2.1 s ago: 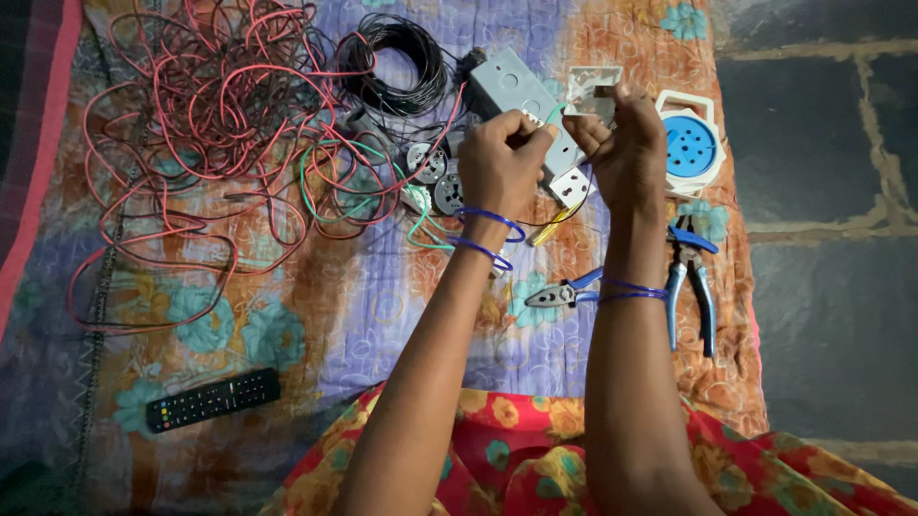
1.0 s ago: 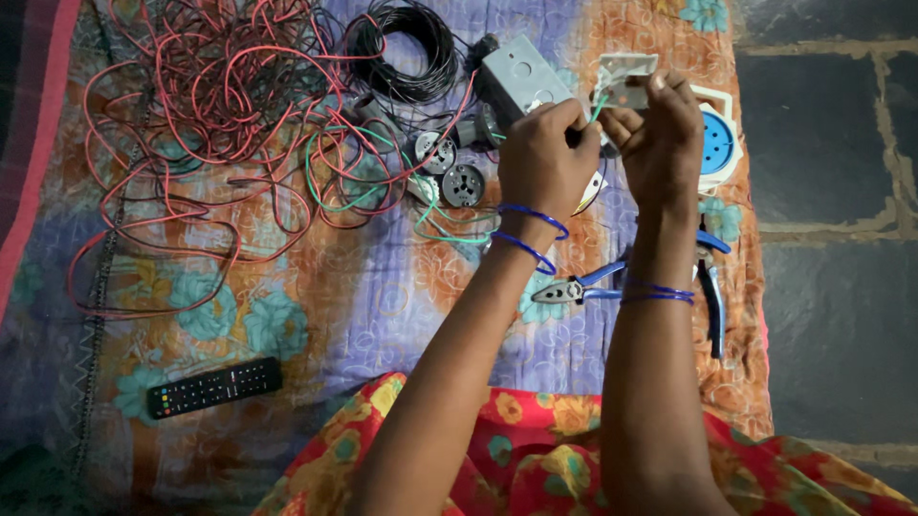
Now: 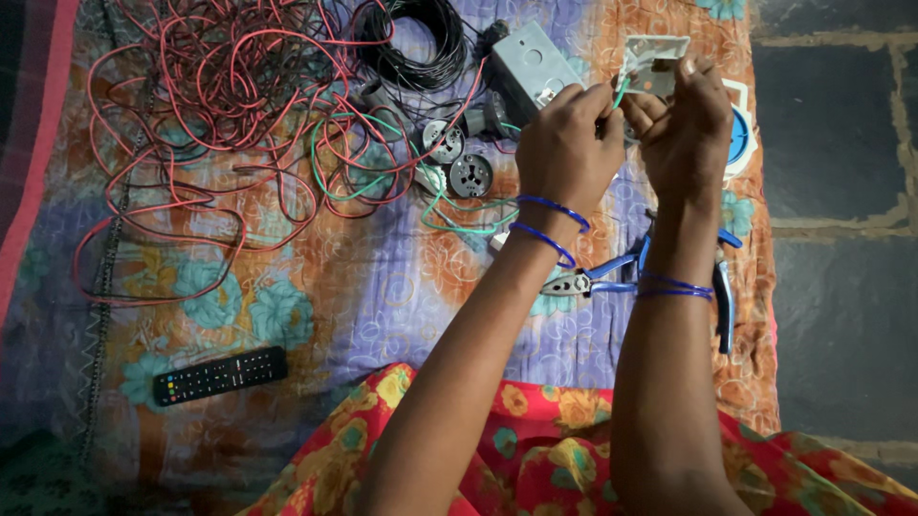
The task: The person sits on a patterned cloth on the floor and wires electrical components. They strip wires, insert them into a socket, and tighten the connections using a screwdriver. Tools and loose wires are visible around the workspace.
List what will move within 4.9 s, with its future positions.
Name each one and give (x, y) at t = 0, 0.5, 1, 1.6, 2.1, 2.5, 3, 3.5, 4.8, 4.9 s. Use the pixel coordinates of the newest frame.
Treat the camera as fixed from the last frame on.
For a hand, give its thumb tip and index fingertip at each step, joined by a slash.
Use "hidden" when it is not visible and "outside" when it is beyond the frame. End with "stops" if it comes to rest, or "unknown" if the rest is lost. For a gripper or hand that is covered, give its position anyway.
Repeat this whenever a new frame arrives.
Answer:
white socket housing: (653, 64) (656, 61) (652, 60) (644, 61) (597, 54) (598, 63) (602, 76) (608, 121) (600, 127) (596, 128)
green wire: (466, 229) (468, 228) (468, 229) (466, 230) (449, 229) (521, 202) (515, 204) (521, 207) stops
left hand: (617, 107)/(606, 111) (618, 108)/(607, 113) (623, 111)/(614, 111) (619, 114)/(607, 114) (572, 94)/(582, 97) (566, 101)/(580, 96) (591, 100)/(560, 35) (595, 103)/(609, 94) (603, 97)/(611, 106) (595, 103)/(606, 108)
right hand: (696, 66)/(678, 57) (700, 60)/(676, 57) (690, 59)/(684, 60) (676, 54)/(679, 63) (647, 67)/(641, 50) (633, 68)/(636, 54) (641, 62)/(639, 64) (635, 72)/(632, 68) (625, 72)/(618, 72) (625, 67)/(622, 72)

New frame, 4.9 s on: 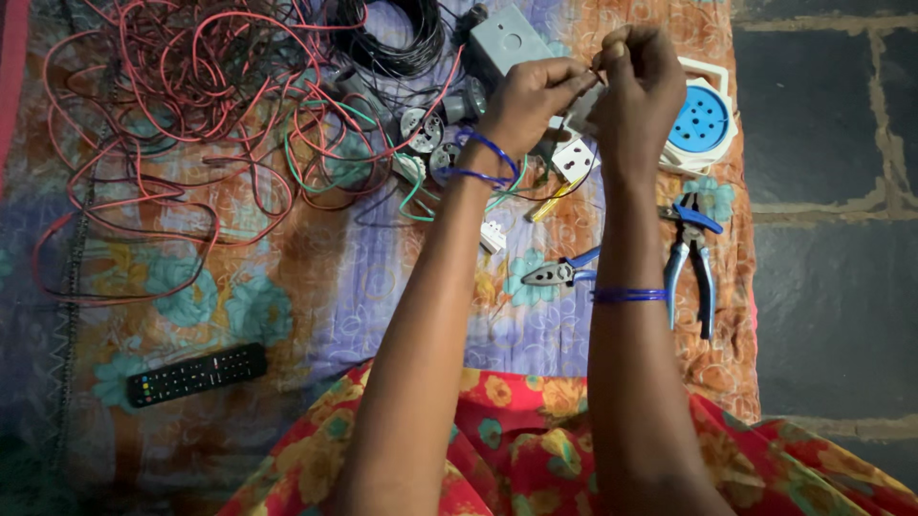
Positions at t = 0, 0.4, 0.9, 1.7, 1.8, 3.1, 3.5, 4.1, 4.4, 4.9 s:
white socket housing: (584, 107) (582, 111) (579, 112) (564, 141) (561, 143) (554, 99) (533, 106) (495, 117) (502, 143) (505, 153)
green wire: (509, 188) (505, 193) (507, 192) (511, 197) (510, 195) (508, 188) (510, 189) (513, 189) (530, 188) (520, 188)
small white square socket plate: (572, 161) (572, 161) (572, 161) (572, 161) (572, 161) (572, 161) (581, 159) (660, 131) (698, 73) (651, 79)
left hand: (583, 81)/(595, 86) (588, 73)/(589, 74) (583, 78)/(587, 74) (580, 90)/(585, 93) (581, 83)/(587, 87) (527, 22)/(528, 31) unknown
right hand: (614, 42)/(610, 47) (615, 44)/(608, 48) (602, 48)/(601, 57) (636, 33)/(628, 32) (638, 36)/(628, 28) (602, 114)/(598, 108) (587, 182)/(607, 160) (666, 138)/(657, 141) (684, 95)/(673, 100) (645, 102)/(637, 97)

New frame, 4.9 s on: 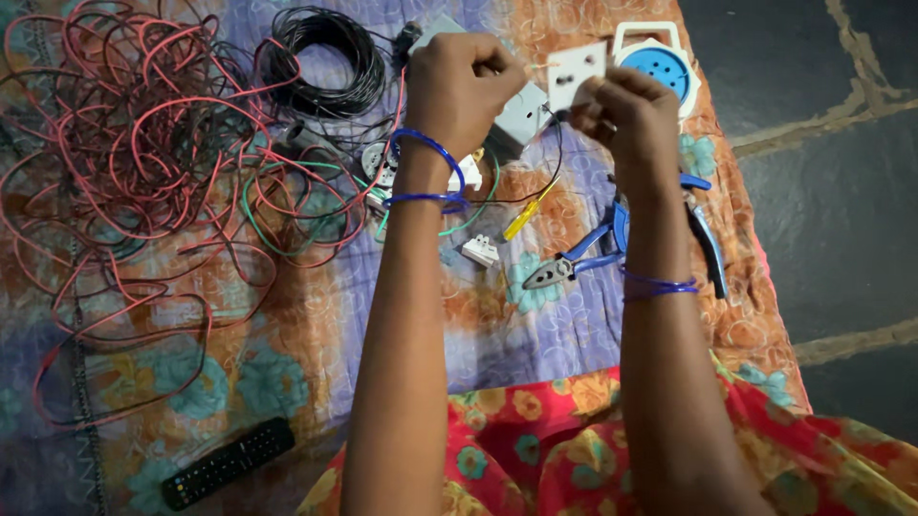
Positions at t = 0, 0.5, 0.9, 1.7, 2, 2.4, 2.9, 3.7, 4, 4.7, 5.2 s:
white socket housing: (462, 173) (438, 173) (451, 164) (535, 120) (570, 90) (558, 94) (556, 97) (536, 110) (542, 115) (524, 120) (510, 111)
green wire: (485, 204) (485, 202) (482, 207) (497, 206) (495, 197) (508, 188) (512, 193) (504, 194) (497, 203) (494, 199) (499, 193)
small white square socket plate: (577, 75) (530, 109) (523, 107) hidden hidden hidden hidden hidden hidden hidden hidden
left hand: (517, 63)/(511, 71) (486, 58)/(480, 73) (481, 49)/(479, 66) (490, 115)/(494, 102) (527, 144)/(529, 136) (540, 119)/(512, 95) (529, 121)/(523, 80) (532, 140)/(520, 82) (532, 138)/(528, 137) (507, 108)/(515, 123) (495, 101)/(491, 120)
right hand: (592, 84)/(584, 81) (547, 110)/(554, 103) (541, 92)/(554, 78) (617, 18)/(602, 40) (631, 58)/(616, 60) (608, 83)/(592, 93) (609, 80)/(591, 87) (590, 72)/(581, 80) (563, 69)/(562, 83) (538, 85)/(533, 84) (525, 119)/(530, 106)

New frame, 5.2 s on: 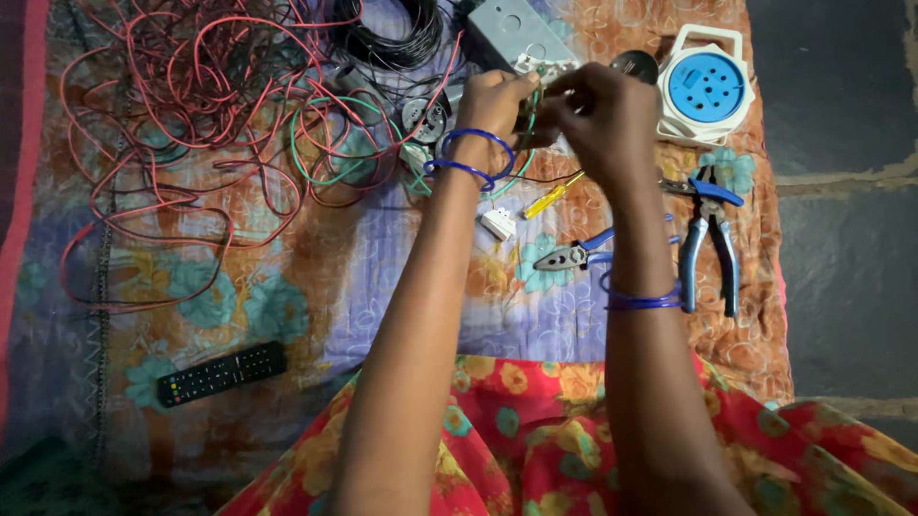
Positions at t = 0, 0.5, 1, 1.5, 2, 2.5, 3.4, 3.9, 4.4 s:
white socket housing: (545, 86) (532, 87) (527, 80) (526, 79) (521, 72) (518, 83) (514, 67) stops
small brass terminal clip: hidden hidden (539, 89) (541, 92) (537, 97) (546, 110) (546, 97) stops
left hand: (533, 74)/(525, 93) (538, 57)/(531, 80) (535, 69)/(539, 47) (537, 72)/(555, 55) (507, 53)/(520, 49) (524, 96)/(528, 82) (539, 95)/(533, 79) (541, 102)/(532, 86) (544, 109)/(532, 93)
right hand: (558, 95)/(566, 82) (546, 96)/(552, 78) (553, 94)/(564, 91) (549, 96)/(552, 89) (550, 101)/(550, 91) (562, 110)/(550, 95) (563, 95)/(565, 97) (557, 96)/(546, 91) (555, 93)/(553, 96)

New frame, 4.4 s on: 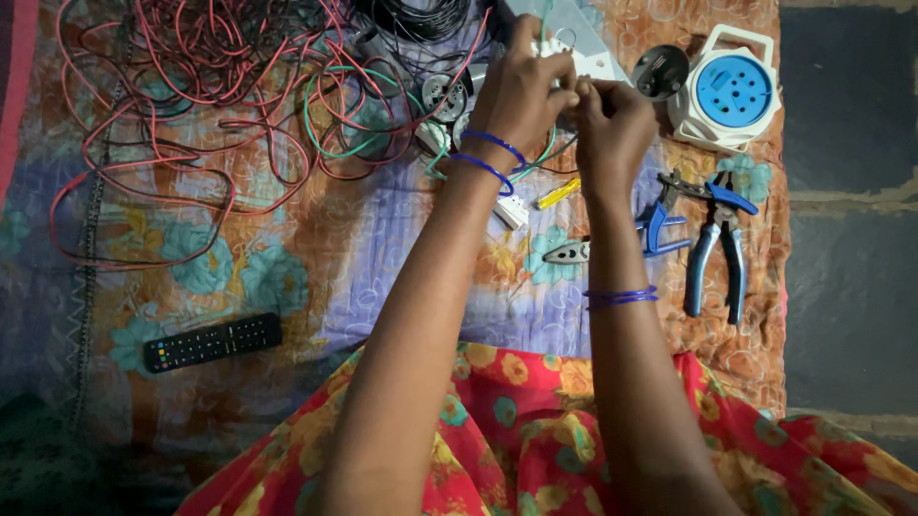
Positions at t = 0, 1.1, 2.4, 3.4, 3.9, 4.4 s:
white socket housing: (554, 56) (560, 66) (573, 66) (578, 69) (580, 57) (580, 57)
green wire: (538, 161) (542, 164) (552, 159) stops
small brass terminal clip: (581, 86) (596, 60) (589, 58) (591, 60) hidden hidden
left hand: (576, 99)/(566, 81) (554, 65)/(562, 41) (570, 68)/(582, 48) (571, 65)/(583, 48) (577, 60)/(586, 36) (583, 60)/(589, 33)
right hand: (587, 84)/(583, 87) (604, 56)/(609, 39) (592, 67)/(607, 55) (600, 63)/(593, 54) (590, 66)/(599, 52) (598, 62)/(607, 57)

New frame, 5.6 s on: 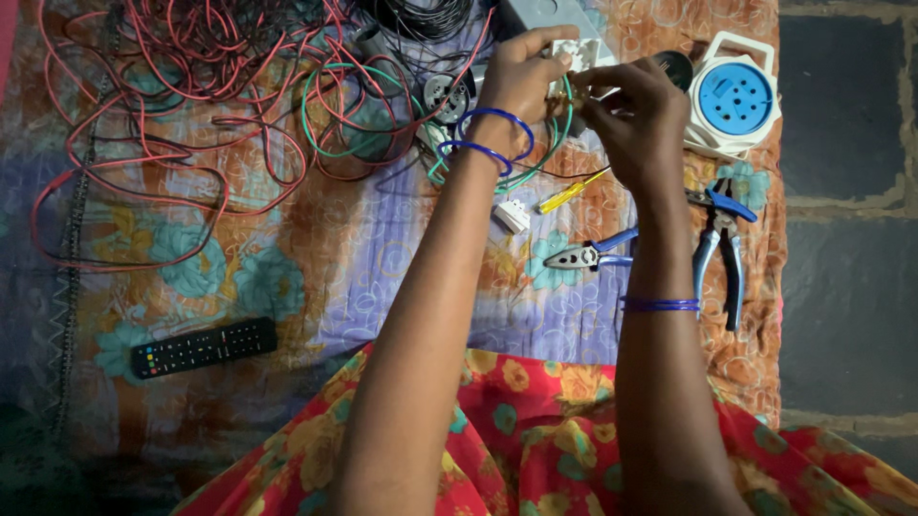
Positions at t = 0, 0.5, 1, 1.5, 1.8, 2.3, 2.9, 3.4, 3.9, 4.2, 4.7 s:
small brass terminal clip: hidden (607, 77) (607, 63) (596, 67) (590, 60) (590, 62) (592, 62) (594, 66) (586, 65) (585, 63) (593, 62)
left hand: (568, 59)/(577, 36) (564, 58)/(574, 35) (569, 66)/(576, 39) (580, 70)/(585, 44) (578, 69)/(584, 42) (578, 71)/(585, 45) (578, 70)/(589, 39) (576, 80)/(591, 53) (569, 66)/(575, 43) (571, 62)/(585, 40) (582, 63)/(591, 47)
right hand: (578, 100)/(585, 77) (607, 82)/(611, 63) (601, 73)/(615, 63) (601, 69)/(606, 58) (596, 69)/(603, 56) (600, 68)/(606, 62) (598, 65)/(615, 63) (598, 67)/(618, 67) (599, 73)/(602, 60) stops

